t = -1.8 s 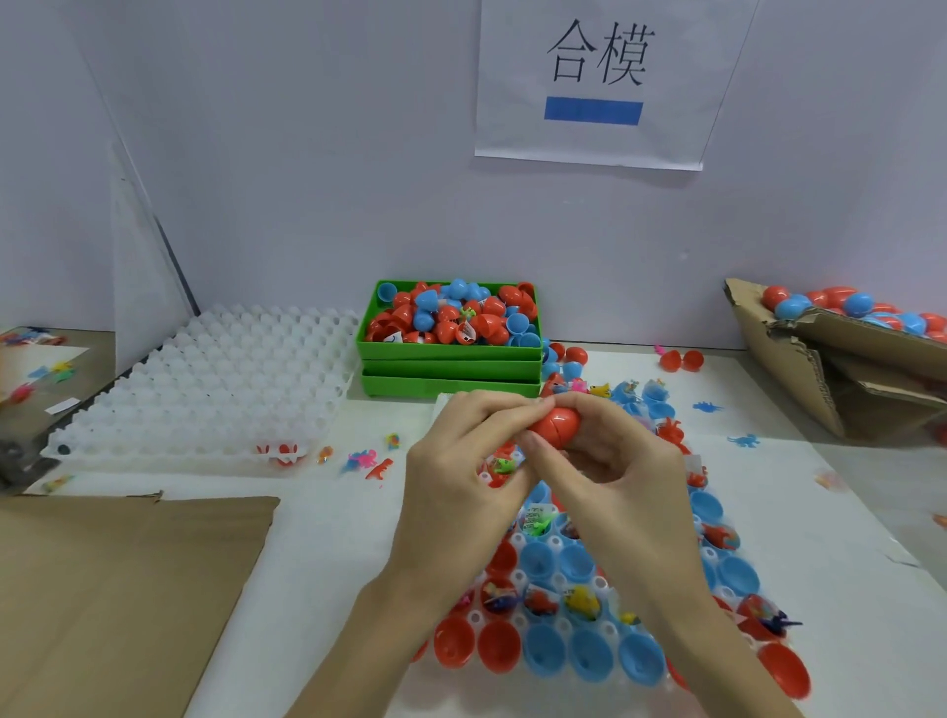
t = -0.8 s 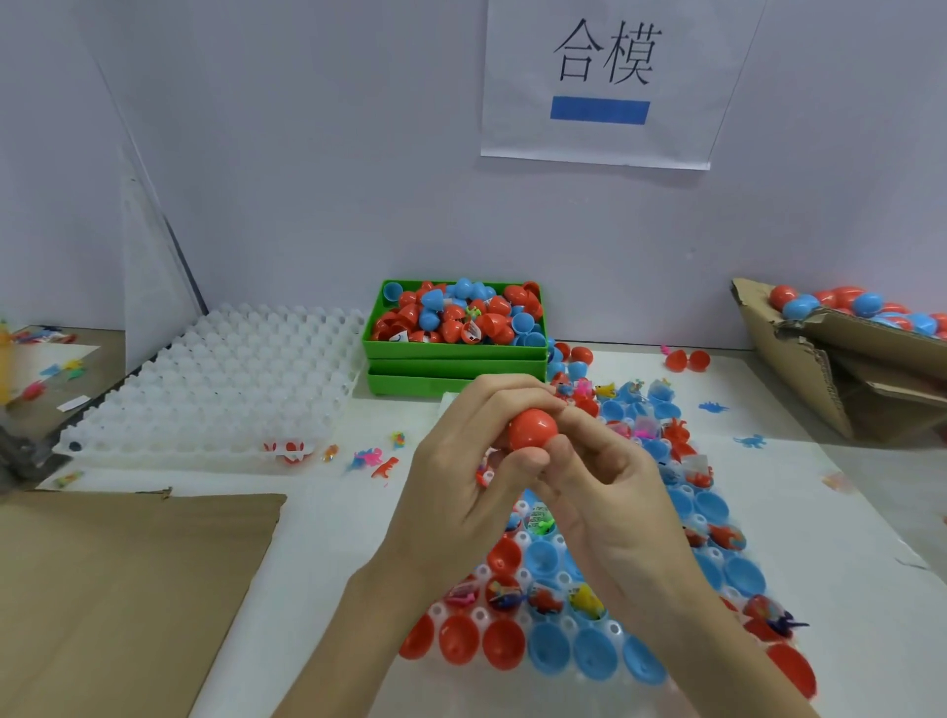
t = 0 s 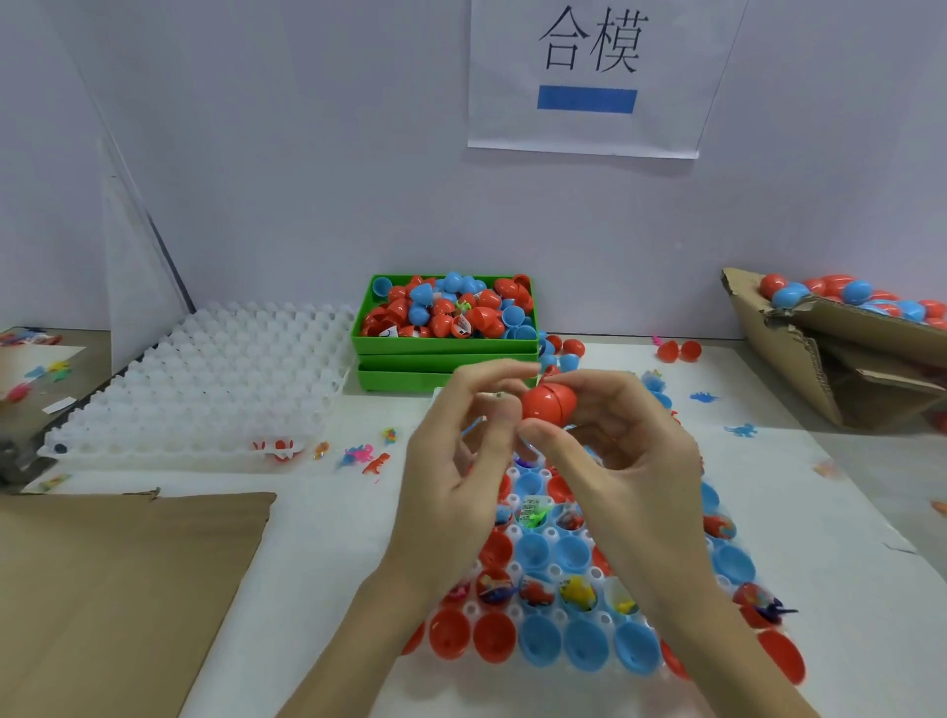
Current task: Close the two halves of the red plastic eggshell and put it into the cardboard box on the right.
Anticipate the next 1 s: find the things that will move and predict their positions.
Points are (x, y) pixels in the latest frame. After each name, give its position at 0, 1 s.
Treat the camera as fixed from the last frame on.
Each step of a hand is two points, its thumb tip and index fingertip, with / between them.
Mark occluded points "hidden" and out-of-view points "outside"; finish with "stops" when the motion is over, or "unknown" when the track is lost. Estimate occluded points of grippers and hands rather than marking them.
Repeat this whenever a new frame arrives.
left hand: (510, 389)/(536, 364) (516, 403)/(514, 364)
right hand: (524, 422)/(549, 382) (549, 413)/(555, 375)

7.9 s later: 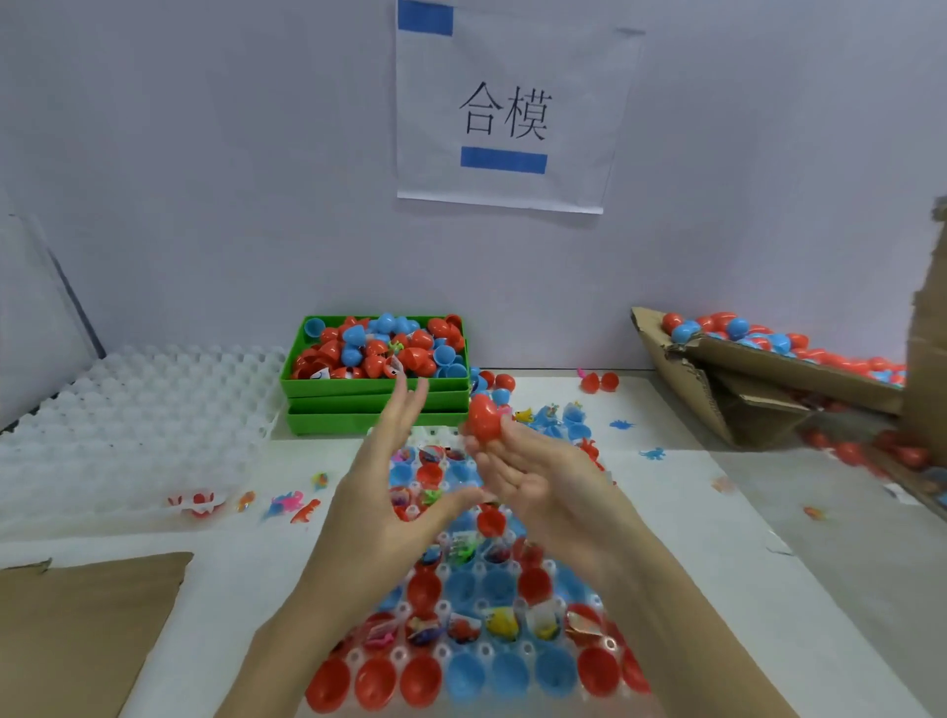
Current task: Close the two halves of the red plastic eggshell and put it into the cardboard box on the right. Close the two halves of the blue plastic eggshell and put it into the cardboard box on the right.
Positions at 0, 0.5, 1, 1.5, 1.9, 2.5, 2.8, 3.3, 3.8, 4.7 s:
blue plastic eggshell: (401, 465) (401, 465) (401, 465) (399, 458) (420, 463) (445, 457) stops
left hand: (478, 481)/(415, 363) (410, 466)/(418, 461) (398, 476)/(403, 457) (409, 473)/(395, 472) (425, 483)/(413, 466) (446, 470)/(438, 419) (455, 474)/(451, 419) (440, 466)/(442, 436) (436, 458)/(432, 424) (440, 465)/(432, 447)
right hand: (490, 429)/(467, 423) (629, 377)/(608, 358) (543, 448)/(511, 449) (528, 456)/(498, 456) (489, 473)/(477, 439) (453, 485)/(445, 430) (454, 486)/(449, 419) (449, 483)/(449, 439) (448, 479)/(455, 439) (453, 470)/(446, 435)

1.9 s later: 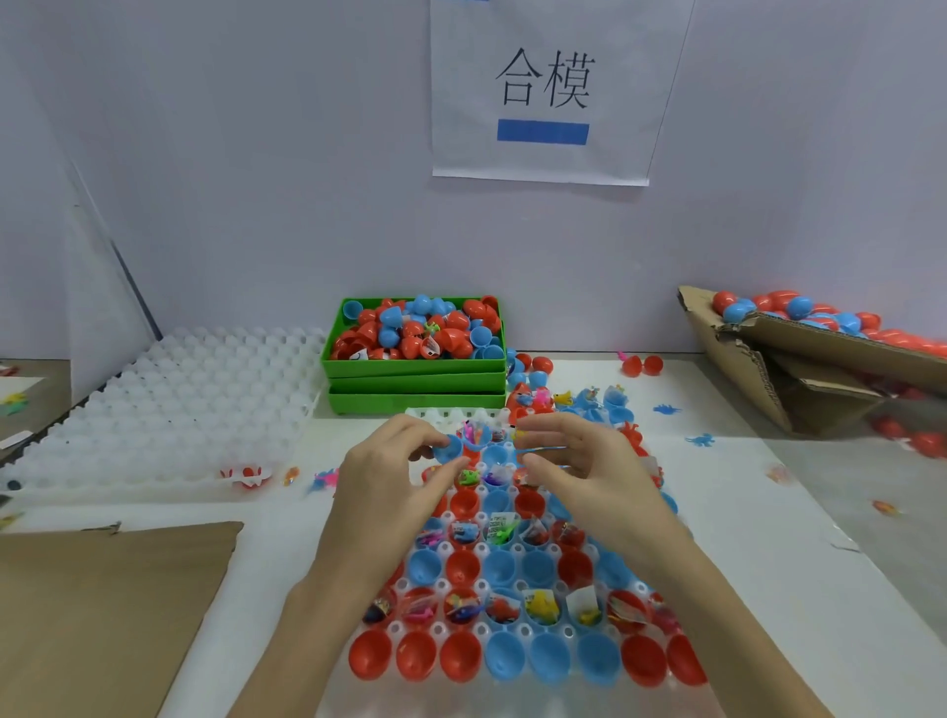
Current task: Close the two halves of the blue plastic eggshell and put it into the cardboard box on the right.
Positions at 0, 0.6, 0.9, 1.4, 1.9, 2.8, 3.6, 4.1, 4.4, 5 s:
blue plastic eggshell: (460, 441) (487, 434) (488, 438) (480, 439) (483, 438) (482, 440) (488, 424) (496, 427) (508, 433) (492, 439)
left hand: (464, 462)/(453, 444) (486, 448)/(478, 397) (495, 452)/(491, 397) (481, 444)/(482, 414) (477, 435)/(472, 401) (480, 443)/(472, 425) (483, 448)/(481, 391) (491, 453)/(481, 399) (495, 458)/(482, 404) (516, 457)/(513, 412)
right hand: (530, 454)/(518, 419) (493, 464)/(485, 408) (494, 465)/(489, 398) (489, 462)/(489, 417) (489, 458)/(496, 417) (494, 449)/(486, 413) (508, 440)/(503, 397) (485, 450)/(502, 388) (490, 449)/(492, 411) (509, 448)/(468, 411)

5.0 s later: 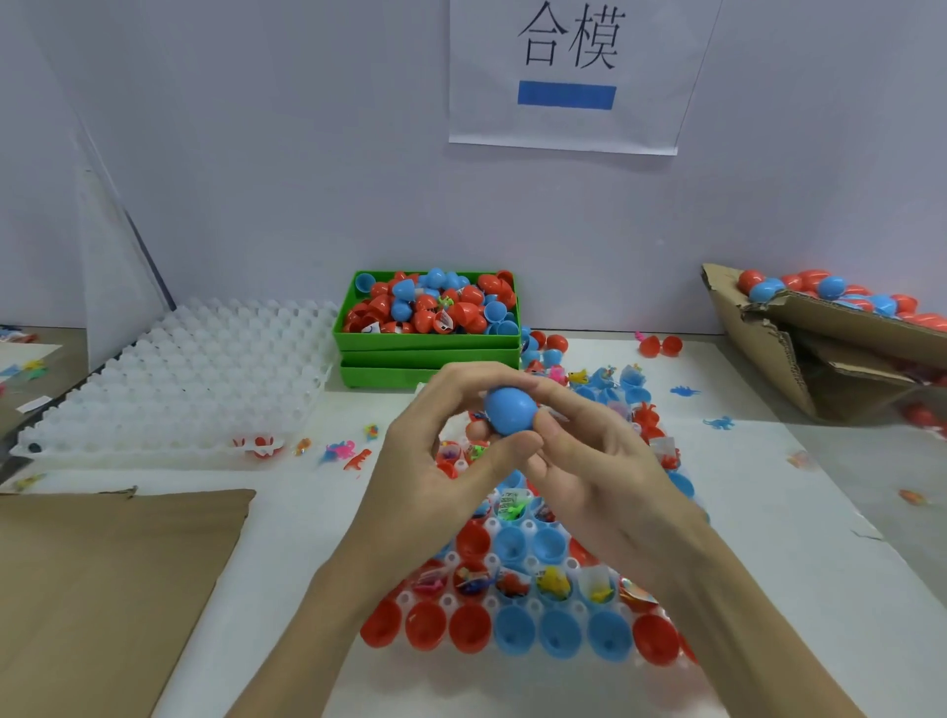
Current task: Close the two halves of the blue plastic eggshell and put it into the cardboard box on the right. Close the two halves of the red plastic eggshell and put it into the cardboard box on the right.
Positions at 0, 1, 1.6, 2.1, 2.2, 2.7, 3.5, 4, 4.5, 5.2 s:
blue plastic eggshell: (509, 410) (521, 415) (514, 408) (536, 406) (577, 387) hidden hidden hidden hidden hidden
red plastic eggshell: hidden hidden hidden hidden hidden (481, 420) (476, 416) (489, 387) (510, 403) (504, 409)
left hand: (531, 430)/(529, 385) (497, 409)/(515, 385) (489, 401)/(510, 384) (496, 401)/(516, 384) (486, 401)/(502, 387) (456, 412)/(466, 416) (465, 422)/(475, 432) (495, 423)/(478, 399) (500, 416)/(500, 372) (508, 425)/(509, 387)
right hand: (525, 421)/(483, 383) (499, 430)/(527, 365) (504, 424)/(522, 362) (530, 402)/(523, 387) (586, 363)/(563, 387) (688, 329)/(650, 324) (587, 403)/(553, 412) (566, 402)/(554, 380) (529, 426)/(525, 393) (514, 435)/(518, 411)

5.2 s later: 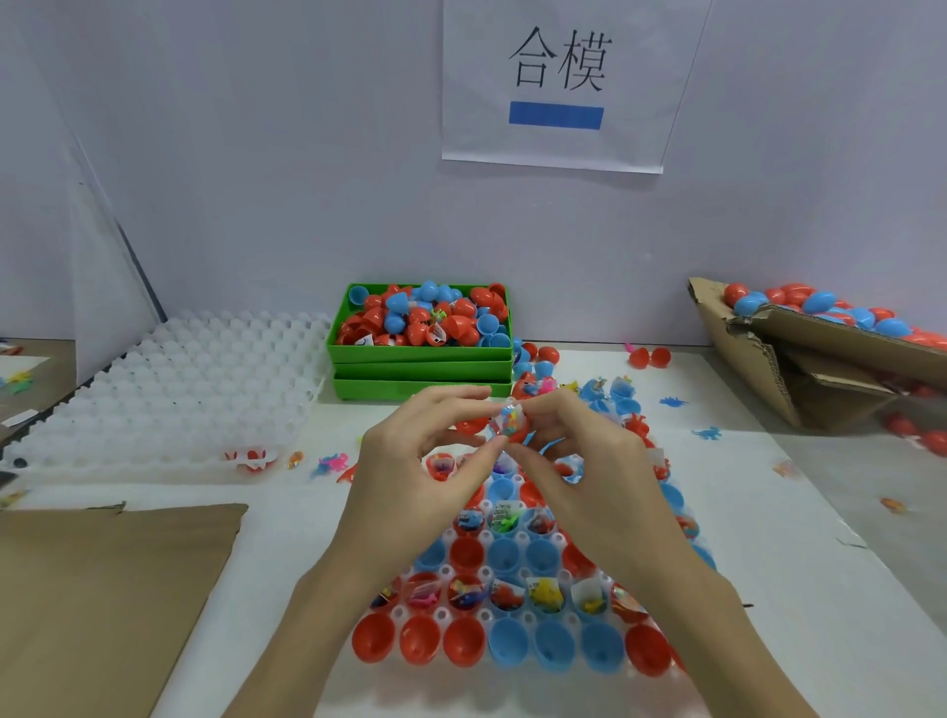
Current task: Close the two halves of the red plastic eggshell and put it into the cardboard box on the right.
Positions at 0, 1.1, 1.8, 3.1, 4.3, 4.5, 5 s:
left hand: (501, 437)/(502, 401) (478, 432)/(484, 422) (471, 426)/(481, 408) (491, 444)/(480, 389) (516, 446)/(514, 399) (511, 438)/(513, 395) (478, 410)/(517, 390)
right hand: (506, 447)/(511, 424) (506, 443)/(510, 401) (500, 441)/(504, 402) (508, 437)/(502, 388) (508, 453)/(467, 397) (507, 441)/(468, 396) (489, 438)/(487, 394)

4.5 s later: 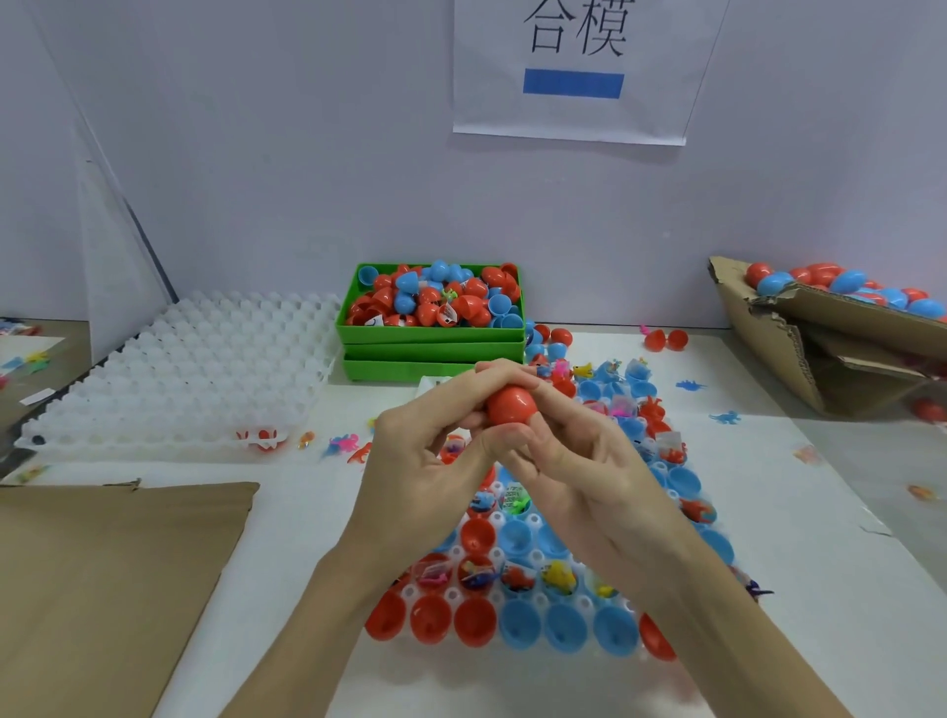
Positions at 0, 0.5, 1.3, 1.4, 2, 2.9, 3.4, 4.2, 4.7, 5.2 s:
red plastic eggshell: (511, 406) (516, 401) (541, 390) (570, 369) hidden hidden hidden hidden hidden hidden
red plastic eggshell: hidden hidden hidden hidden hidden (536, 366) (498, 415) (518, 404) stops
left hand: (525, 418)/(527, 374) (491, 389)/(531, 369) (454, 369)/(490, 370) (430, 364)/(471, 382) (430, 371)/(468, 412) (447, 389)/(458, 390) (498, 419)/(502, 381) (504, 402)/(509, 393) (505, 409)/(497, 393) (510, 410)/(506, 375)
right hand: (520, 421)/(481, 375) (502, 418)/(500, 373) (530, 405)/(542, 346) (569, 369)/(570, 344) (616, 341)/(597, 337) (530, 375)/(526, 379) (517, 426)/(518, 413) (518, 426)/(523, 377) (509, 433)/(513, 387) (518, 425)/(524, 376)

